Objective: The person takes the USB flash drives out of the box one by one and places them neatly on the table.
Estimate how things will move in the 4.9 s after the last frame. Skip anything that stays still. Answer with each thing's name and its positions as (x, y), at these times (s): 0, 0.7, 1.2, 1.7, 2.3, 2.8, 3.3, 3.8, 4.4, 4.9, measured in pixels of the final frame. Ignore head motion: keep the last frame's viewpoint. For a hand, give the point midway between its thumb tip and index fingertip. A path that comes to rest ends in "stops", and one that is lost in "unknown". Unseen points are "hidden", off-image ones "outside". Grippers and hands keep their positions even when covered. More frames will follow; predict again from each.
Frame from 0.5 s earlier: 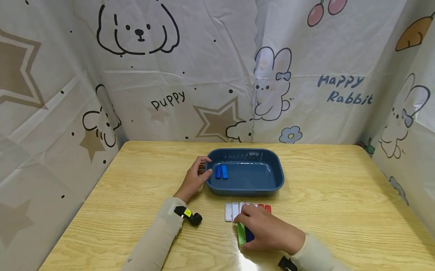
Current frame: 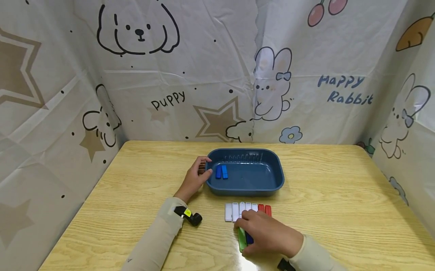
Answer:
right hand: (234, 238) (234, 240) (235, 238) (235, 237) (232, 194) (222, 170) (218, 165) (218, 173) (220, 178) (221, 177)

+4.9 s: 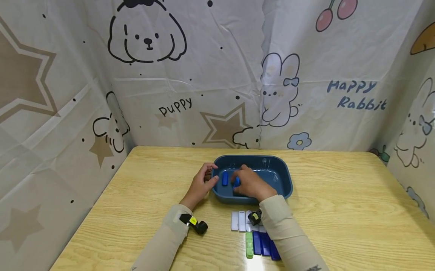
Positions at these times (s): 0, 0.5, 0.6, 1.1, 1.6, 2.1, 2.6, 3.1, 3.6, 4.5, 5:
light blue USB flash drive: (237, 181) (240, 178) (239, 181) (243, 218) (242, 240) (242, 249) (243, 251) (243, 248) (243, 246) stops
right hand: (227, 184) (230, 181) (230, 183) (234, 216) (233, 238) (234, 245) (235, 251) (236, 247) (236, 245) (228, 198) (219, 176)

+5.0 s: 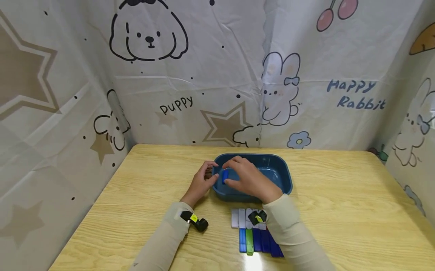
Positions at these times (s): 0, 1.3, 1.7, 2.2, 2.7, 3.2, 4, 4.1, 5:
dark blue USB flash drive: (225, 176) (227, 182) (230, 185) (232, 180) (234, 180) (243, 198) (235, 242) stops
right hand: (219, 174) (221, 181) (222, 185) (222, 183) (225, 181) (233, 199) (226, 238) (226, 240) (227, 243)

